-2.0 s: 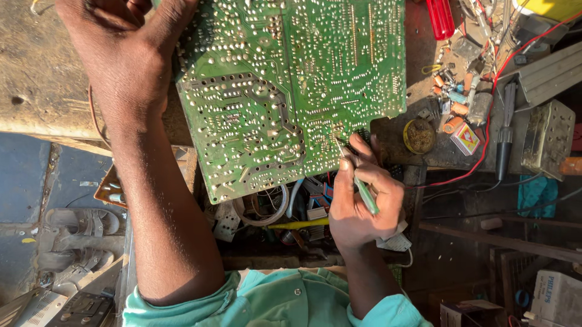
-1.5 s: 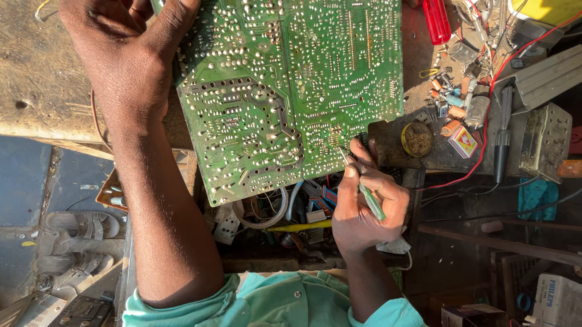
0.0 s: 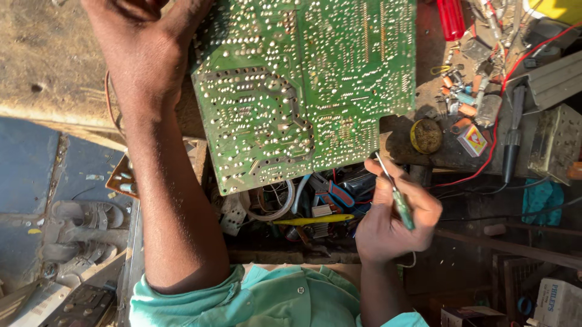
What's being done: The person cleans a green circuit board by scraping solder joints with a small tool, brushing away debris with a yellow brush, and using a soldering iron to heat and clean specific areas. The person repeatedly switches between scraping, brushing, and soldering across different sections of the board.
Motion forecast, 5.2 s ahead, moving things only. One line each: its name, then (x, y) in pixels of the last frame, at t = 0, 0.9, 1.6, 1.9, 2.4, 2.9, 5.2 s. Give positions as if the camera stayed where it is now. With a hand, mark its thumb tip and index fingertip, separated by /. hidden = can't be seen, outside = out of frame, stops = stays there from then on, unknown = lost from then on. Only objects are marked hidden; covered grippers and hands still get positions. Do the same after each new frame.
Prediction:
small green-handled screwdriver: (397, 193) (385, 178) (379, 182) (381, 176) (380, 174) (409, 190) hidden
left hand: outside (195, 1)/outside outside/(172, 15) outside outside outside unknown
right hand: (382, 179)/(401, 183) (368, 159)/(381, 160) (365, 159)/(378, 162) (367, 157)/(381, 161) (365, 154)/(380, 157) (391, 169)/(410, 171) (343, 233)/(338, 217)

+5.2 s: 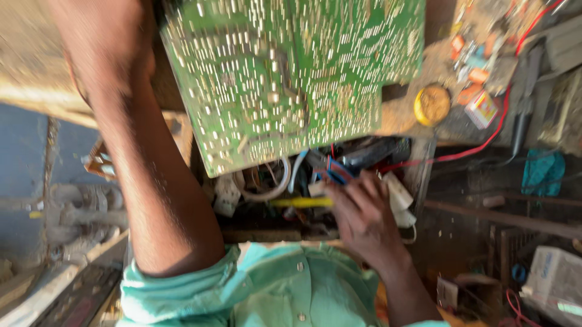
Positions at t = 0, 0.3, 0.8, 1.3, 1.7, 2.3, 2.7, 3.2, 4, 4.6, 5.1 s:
yellow toothbrush: (302, 203) (353, 204) (358, 135) (347, 148) (318, 162) (389, 123) (336, 155) (364, 130) (330, 164) (387, 126) (369, 145)
right hand: (336, 206)/(329, 190) (377, 219)/(369, 208) (373, 189)/(377, 163) (366, 187)/(367, 170) (361, 185)/(367, 159) (366, 194)/(365, 175) (355, 188)/(353, 175) (355, 182)/(356, 166) (367, 189)/(370, 170) (372, 182)/(373, 165) (377, 186)/(382, 166)

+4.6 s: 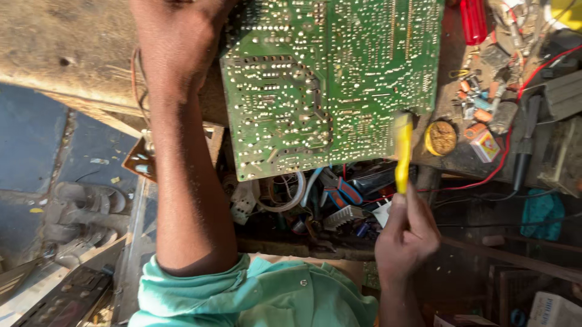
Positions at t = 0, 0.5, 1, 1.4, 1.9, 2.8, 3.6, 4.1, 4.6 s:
yellow toothbrush: (403, 156) (385, 172) (372, 169) (352, 174) (356, 167) (415, 174) (332, 242) stops
right hand: (385, 206)/(387, 191) (389, 211)/(396, 193) (384, 207)/(390, 190) (382, 201)/(390, 186) (388, 194)/(399, 175) (411, 217)/(422, 197) (369, 220)/(377, 208) (344, 233)/(347, 221) (314, 216)/(330, 211)

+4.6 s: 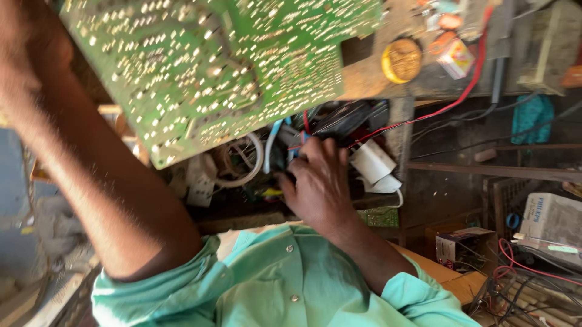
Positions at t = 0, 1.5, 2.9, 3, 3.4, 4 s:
green circuit board: hidden (193, 5) (218, 5) (218, 8) (223, 8) (238, 18)
blue and grey precision screwdriver: hidden (480, 95) (409, 97) (403, 96) (383, 99) (487, 99)
right hand: (281, 180)/(296, 171) (434, 93)/(455, 83) (392, 104)/(400, 90) (389, 99)/(390, 86) (373, 101)/(376, 94) (479, 96)/(474, 85)

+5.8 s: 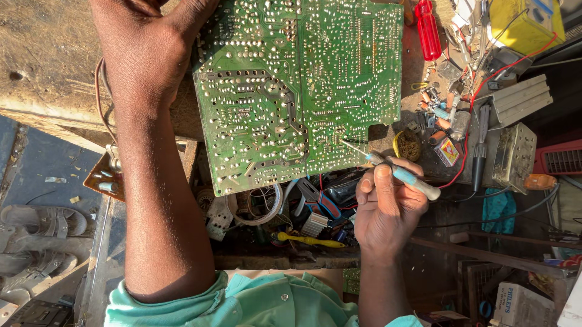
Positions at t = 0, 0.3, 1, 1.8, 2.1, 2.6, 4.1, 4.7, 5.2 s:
blue and grey precision screwdriver: (395, 171) (395, 170) (396, 166) (395, 175) (381, 185) (370, 196) (389, 186) (368, 201) (394, 243)
left hand: outside outside (194, 3)/(169, 26) outside outside outside outside outside outside
right hand: (383, 168)/(388, 165) (385, 167)/(386, 167) (391, 165)/(391, 167) (378, 171)/(391, 165) (365, 182)/(382, 175) (354, 181)/(371, 182) (374, 183)/(384, 178) (354, 190)/(370, 185) (368, 225)/(379, 217)

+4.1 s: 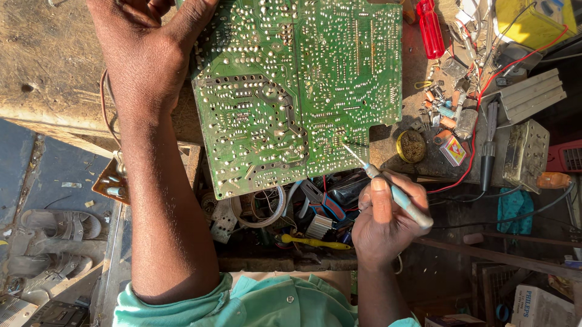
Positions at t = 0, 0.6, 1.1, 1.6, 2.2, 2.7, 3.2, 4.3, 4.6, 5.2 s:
blue and grey precision screwdriver: (391, 188) (369, 203) (395, 245) hidden hidden hidden hidden hidden hidden hidden
soldering iron with black handle: (488, 148) (488, 148) (488, 148) (488, 148) (497, 170) (525, 203) (438, 185) (424, 196) (421, 202) (418, 203)
right hand: (375, 185)/(386, 180) (356, 192)/(371, 188) (369, 227)/(380, 219) (438, 211)/(472, 202) (493, 188)/(500, 187) (570, 224)/(557, 224) (474, 192)/(470, 200) (454, 233)/(460, 217) (450, 241)/(447, 223) (443, 247)/(434, 224)

